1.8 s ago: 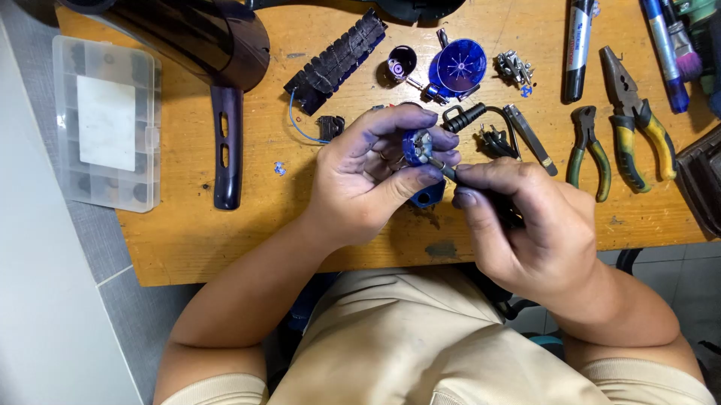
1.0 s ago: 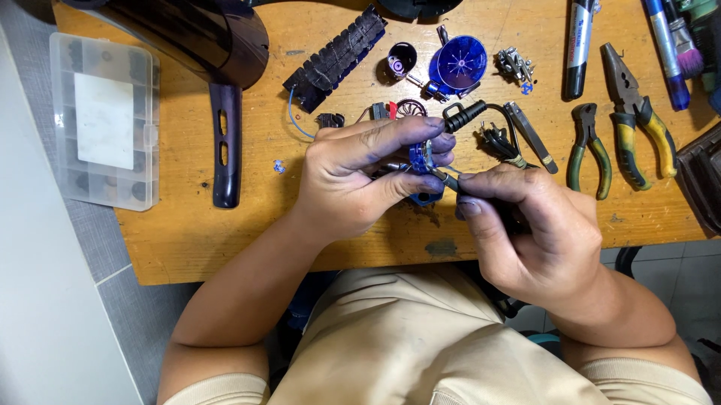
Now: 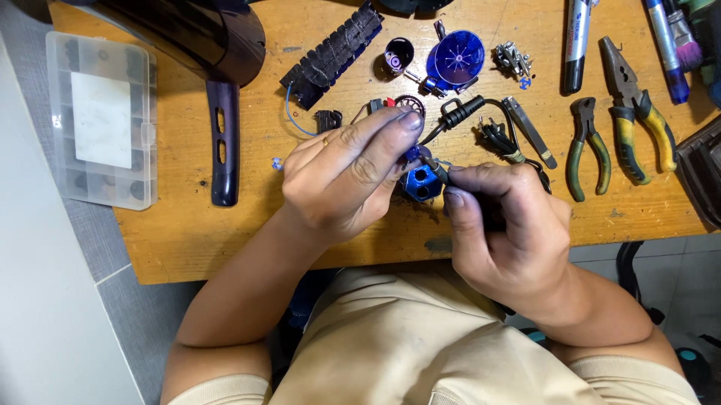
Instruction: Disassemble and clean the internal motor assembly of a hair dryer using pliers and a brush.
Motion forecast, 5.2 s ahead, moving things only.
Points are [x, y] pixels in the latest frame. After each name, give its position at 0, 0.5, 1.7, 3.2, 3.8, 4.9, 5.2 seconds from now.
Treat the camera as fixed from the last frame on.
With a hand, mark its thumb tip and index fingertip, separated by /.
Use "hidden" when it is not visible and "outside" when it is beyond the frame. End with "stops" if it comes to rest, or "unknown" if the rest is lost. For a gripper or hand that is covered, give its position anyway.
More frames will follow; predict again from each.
round blue motor end cap: [413, 154] [397, 155] [410, 118] [397, 110] [415, 127] [401, 119] [393, 113]
dark gray precision screwdriver: [473, 199] [494, 142] [462, 161] [435, 146] [461, 145] [548, 171] [548, 171]
left hand: [414, 149]/[412, 125] [423, 152]/[400, 121] [409, 145]/[404, 94] [394, 126]/[393, 83] [405, 144]/[417, 93] [381, 126]/[417, 96] [372, 116]/[421, 97]
right hand: [457, 194]/[459, 175] [512, 131]/[513, 114] [464, 168]/[455, 136] [438, 152]/[433, 120] [476, 142]/[461, 120] [587, 138]/[623, 116] [571, 147]/[597, 125]

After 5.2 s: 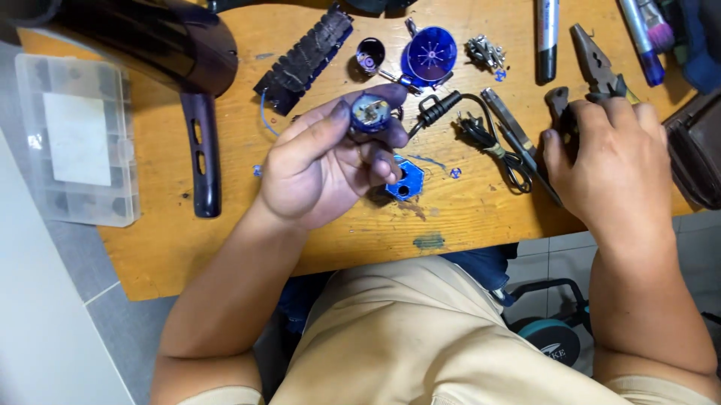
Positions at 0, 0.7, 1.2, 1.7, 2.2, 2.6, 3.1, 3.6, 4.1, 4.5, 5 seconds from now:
round blue motor end cap: [370, 113] [376, 105] [390, 119] [392, 122] [390, 130] [392, 125] [390, 123] [389, 120] [389, 115] [386, 113] [390, 123]
small green-handled end-cutting pliers: [561, 115] [437, 98] [419, 68] [434, 86] [430, 99] [428, 93] [428, 101] [426, 106] [422, 103] [422, 99] [429, 94]
left hand: [348, 116]/[397, 95] [365, 128]/[378, 71] [383, 139]/[389, 89] [385, 136]/[393, 103] [384, 139]/[396, 109] [388, 142]/[398, 104] [385, 135]/[393, 105] [385, 134]/[390, 100] [386, 128]/[390, 95] [381, 129]/[382, 91] [384, 136]/[388, 97]
right hand: [554, 135]/[577, 111] [453, 141]/[502, 100] [435, 146]/[493, 136] [428, 152]/[479, 142] [421, 152]/[492, 161] [427, 146]/[489, 151] [423, 153]/[478, 160] [419, 151]/[474, 162] [420, 145]/[477, 160] [427, 148]/[476, 157] [430, 145]/[480, 149]

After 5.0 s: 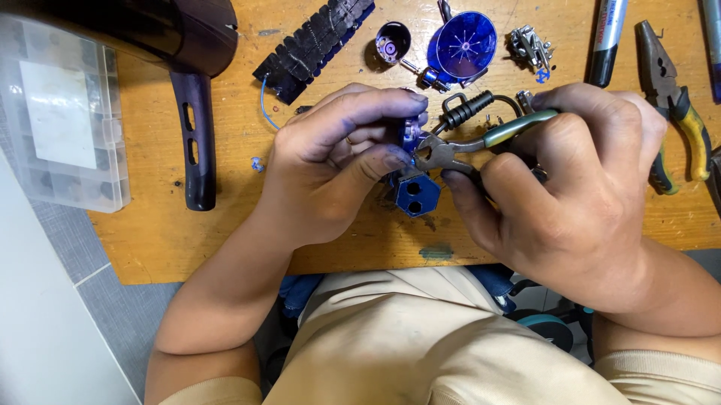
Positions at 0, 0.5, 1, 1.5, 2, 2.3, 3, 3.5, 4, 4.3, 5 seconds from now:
round blue motor end cap: [410, 136] [419, 152] [426, 166] [418, 158] [419, 128] [426, 131] [435, 153] [433, 156] [427, 149] [434, 149] [433, 145]
small green-handled end-cutting pliers: [473, 153] [478, 157] [479, 162] [476, 165] [487, 144] [486, 143] [488, 151] [482, 154] [482, 155] [486, 147] [492, 139]
left hand: [402, 150]/[411, 105] [412, 155]/[431, 130] [417, 162]/[441, 151] [412, 162]/[422, 138] [407, 151]/[414, 133] [413, 156]/[430, 146] [412, 174]/[439, 178] [420, 176]/[440, 178] [415, 164]/[434, 170] [417, 168]/[440, 170] [436, 174]/[446, 130]
right hand: [454, 163]/[512, 175] [461, 171]/[520, 182] [464, 175]/[528, 191] [464, 177]/[538, 203] [473, 160]/[537, 169] [473, 160]/[536, 171] [479, 162]/[520, 180] [477, 168]/[525, 187] [482, 166]/[536, 190] [478, 160]/[529, 182] [474, 154]/[522, 174]

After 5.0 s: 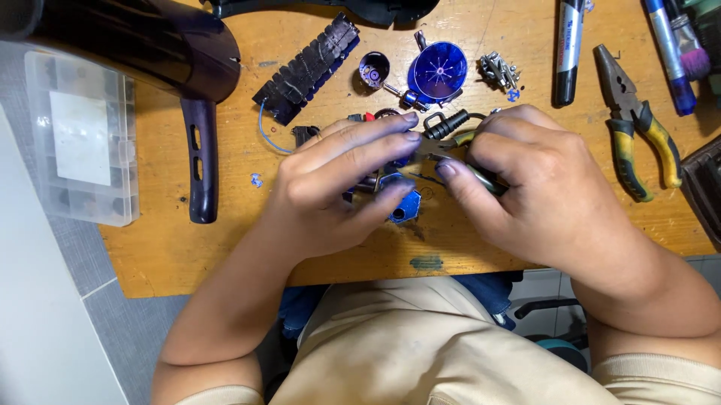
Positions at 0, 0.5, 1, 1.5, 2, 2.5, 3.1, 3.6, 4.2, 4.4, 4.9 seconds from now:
round blue motor end cap: [403, 155] [396, 141] [392, 155] [387, 159] [364, 133] [391, 137] [395, 141] [396, 149] [390, 152] stops
small green-handled end-cutting pliers: [460, 151] [450, 140] [448, 155] [439, 162] [451, 146] [441, 137] [442, 142] [442, 150] [442, 161] stops
left hand: [408, 182]/[412, 142] [409, 164]/[392, 122] [396, 167]/[386, 153] [392, 171]/[382, 156] [367, 142]/[357, 123] [391, 161]/[382, 137] [396, 161]/[385, 139] [397, 164]/[386, 146] [391, 165]/[382, 153] stops
right hand: [445, 164]/[489, 182] [438, 156]/[484, 170] [427, 171]/[482, 187] [427, 175]/[480, 193] [453, 161]/[509, 181] [439, 162]/[486, 173] [437, 164]/[484, 182] [433, 171]/[474, 184] [429, 175]/[473, 193] [427, 175]/[472, 194] [432, 177]/[481, 194]

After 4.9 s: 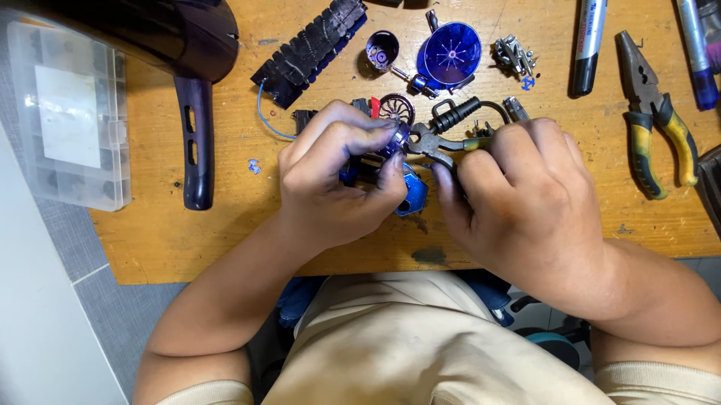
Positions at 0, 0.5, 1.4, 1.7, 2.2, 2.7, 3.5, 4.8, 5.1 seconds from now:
round blue motor end cap: [395, 139] [391, 131] [368, 147] [365, 183] [395, 207] [405, 217] [409, 213] hidden hidden
dark gray precision screwdriver: hidden hidden [544, 176] [549, 175] [601, 202] [592, 190] [546, 226] [448, 231] [435, 212]
small green-handled end-cutting pliers: [453, 150] [455, 143] [603, 174] [593, 186] stops
left hand: [396, 152]/[389, 136] [394, 142]/[386, 123] [364, 154]/[363, 110] [386, 217]/[384, 157] [399, 218]/[400, 187] [403, 213]/[420, 186] [404, 213]/[417, 181] [400, 227]/[421, 209] [413, 220]/[425, 202]
right hand: [440, 167]/[491, 186] [448, 160]/[499, 175] [599, 185]/[634, 189] [562, 206]/[578, 180] [572, 226]/[596, 193] [531, 219]/[549, 169] [498, 241]/[489, 207] [449, 233]/[421, 232] [608, 157]/[631, 108]

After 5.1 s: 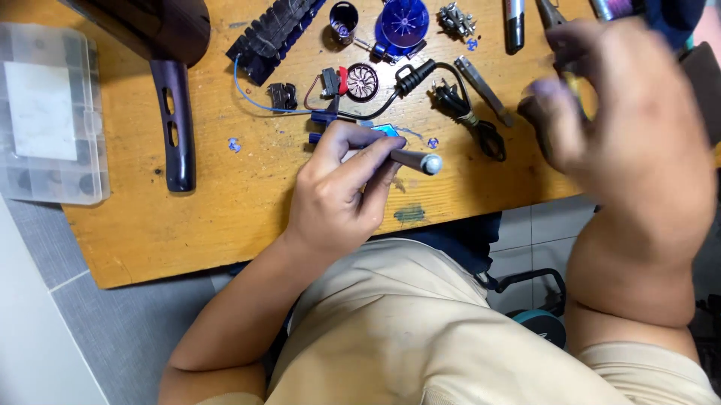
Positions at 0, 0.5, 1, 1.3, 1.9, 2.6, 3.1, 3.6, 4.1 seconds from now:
round blue motor end cap: hidden hidden hidden hidden hidden hidden [360, 161] [394, 173] [390, 123]
dark gray precision screwdriver: [410, 159] [399, 148] [394, 140] hidden hidden hidden [273, 117] [348, 67] [464, 44]
yellow-handled long-nose pliers: [558, 28] [584, 39] [507, 165] [449, 158] [483, 154] [444, 158] [562, 24] [546, 28] [546, 28]
left hand: [392, 160]/[400, 139] [390, 161]/[397, 141] [389, 155]/[396, 138] [385, 161]/[390, 141] [383, 159]/[395, 139] [381, 166]/[393, 144] [350, 151]/[362, 142] [396, 156]/[412, 152] [402, 147]/[405, 102]
right hand: [546, 84]/[555, 37] [581, 81]/[628, 43] [568, 245]/[564, 66] [480, 198]/[461, 93] [534, 207]/[522, 80] [486, 204]/[476, 97] [558, 67]/[591, 4] [493, 80]/[489, 15] [440, 67]/[426, 55]

